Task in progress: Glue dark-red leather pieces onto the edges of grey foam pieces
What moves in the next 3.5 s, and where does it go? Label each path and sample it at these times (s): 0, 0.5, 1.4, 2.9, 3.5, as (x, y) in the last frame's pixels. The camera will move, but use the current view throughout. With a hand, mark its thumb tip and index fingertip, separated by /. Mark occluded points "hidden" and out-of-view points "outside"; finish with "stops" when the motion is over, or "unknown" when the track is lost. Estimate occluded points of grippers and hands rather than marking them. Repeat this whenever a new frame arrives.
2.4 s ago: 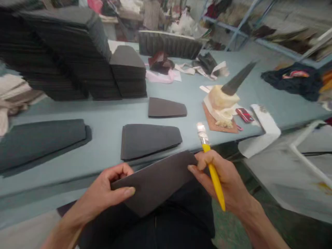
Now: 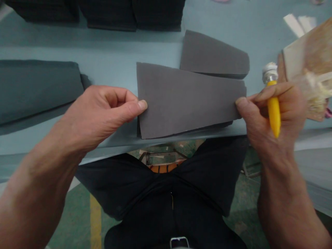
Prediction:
yellow-handled glue brush: (273, 101) (267, 103) (265, 103) stops
tapered grey foam piece: (188, 100) (188, 104) (188, 105) stops
left hand: (145, 103)/(131, 118) (147, 106)/(139, 118) (147, 107)/(138, 120) (149, 114)/(143, 123) (151, 113)/(140, 125)
right hand: (234, 105)/(253, 100) (231, 106)/(249, 102) (231, 107)/(247, 105) stops

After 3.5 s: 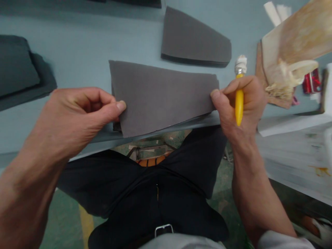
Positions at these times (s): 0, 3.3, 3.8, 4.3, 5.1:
yellow-handled glue brush: (240, 91) (235, 87) (234, 87) (232, 88) (224, 104)
tapered grey foam piece: (165, 97) (180, 96) (168, 101) (166, 103) (161, 100)
right hand: (211, 93)/(225, 97) (211, 98)/(218, 96) (211, 101)/(214, 99) (214, 101)/(208, 101) (199, 103)/(206, 102)

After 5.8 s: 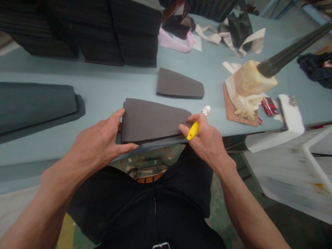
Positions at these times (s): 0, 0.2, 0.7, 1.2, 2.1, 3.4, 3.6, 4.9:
yellow-handled glue brush: (198, 123) (200, 124) (195, 122) (195, 122) (212, 124) (171, 109) stops
left hand: (133, 143)/(124, 111) (132, 143)/(123, 110) (129, 143)/(126, 108) (128, 140)/(127, 112) (121, 143)/(118, 116) (156, 116)/(157, 116) (156, 115)/(159, 117) (151, 119)/(146, 103)
right hand: (179, 127)/(189, 122) (179, 138)/(189, 126) (186, 133)/(188, 125) (190, 133)/(188, 124) (194, 136)/(201, 126) (161, 114)/(157, 116) (162, 114)/(157, 118) (159, 118)/(160, 114)

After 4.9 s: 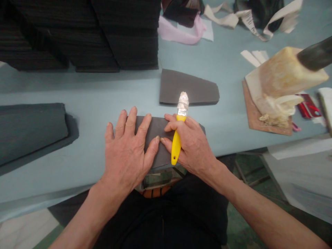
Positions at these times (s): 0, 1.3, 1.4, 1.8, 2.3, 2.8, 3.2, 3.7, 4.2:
yellow-handled glue brush: (179, 129) (171, 126) (170, 124) (169, 122) (172, 127) (177, 131) (181, 131) stops
left hand: (155, 138)/(148, 117) (137, 132)/(142, 116) unknown
right hand: (164, 138)/(165, 132) (165, 132)/(163, 128) (161, 131)/(163, 128) (162, 127)/(160, 128) (170, 131)/(164, 129) (174, 133)/(166, 131) (172, 134)/(170, 131) stops

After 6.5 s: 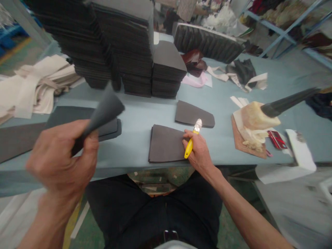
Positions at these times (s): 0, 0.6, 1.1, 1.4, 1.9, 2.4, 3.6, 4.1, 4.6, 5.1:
yellow-handled glue brush: (192, 139) (192, 138) (194, 136) (178, 127) (170, 129) (170, 127) (177, 125) (187, 133) (157, 120) (124, 111)
thin dark blue-grey tapered sheet: (101, 116) (117, 134) (117, 134) (117, 134) (117, 134) (117, 134) (118, 134) (120, 139) (119, 139) (111, 140)
left hand: (105, 139)/(102, 126) (155, 162)/(152, 137) (156, 163)/(151, 141) (156, 163)/(151, 142) (156, 163)/(151, 143) (156, 162)/(151, 143) (135, 135)/(135, 125) (133, 130)/(132, 130) (114, 134)/(112, 136) (86, 149)/(88, 143)
right hand: (184, 142)/(183, 138) (184, 141)/(183, 138) (184, 140)/(184, 136) (169, 133)/(169, 128) (161, 134)/(162, 130) (158, 138)/(161, 130) (164, 134)/(166, 127) (173, 140)/(174, 134) (137, 135)/(140, 123) (108, 127)/(105, 126)

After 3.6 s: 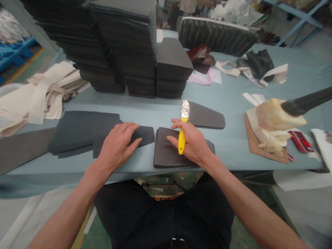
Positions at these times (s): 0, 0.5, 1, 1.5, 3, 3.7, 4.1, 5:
yellow-handled glue brush: (183, 127) (194, 137) (161, 125) (122, 121) (238, 140) (233, 146) (231, 147) (227, 148)
thin dark blue-grey tapered sheet: (122, 138) (125, 142) (121, 145) (112, 148) (191, 142) (189, 148) (187, 147) (184, 146)
left hand: (139, 138)/(139, 128) (137, 133)/(137, 133) (116, 141)/(114, 142) (87, 158)/(90, 150) (172, 143)/(160, 148) (169, 147)/(156, 155) (167, 149)/(154, 156) (166, 145)/(153, 153)
right hand: (170, 138)/(171, 130) (179, 145)/(180, 138) (139, 142)/(143, 129) (106, 139)/(101, 139) (218, 139)/(226, 140) (213, 147)/(222, 148) (211, 147)/(220, 148) (211, 147)/(218, 149)

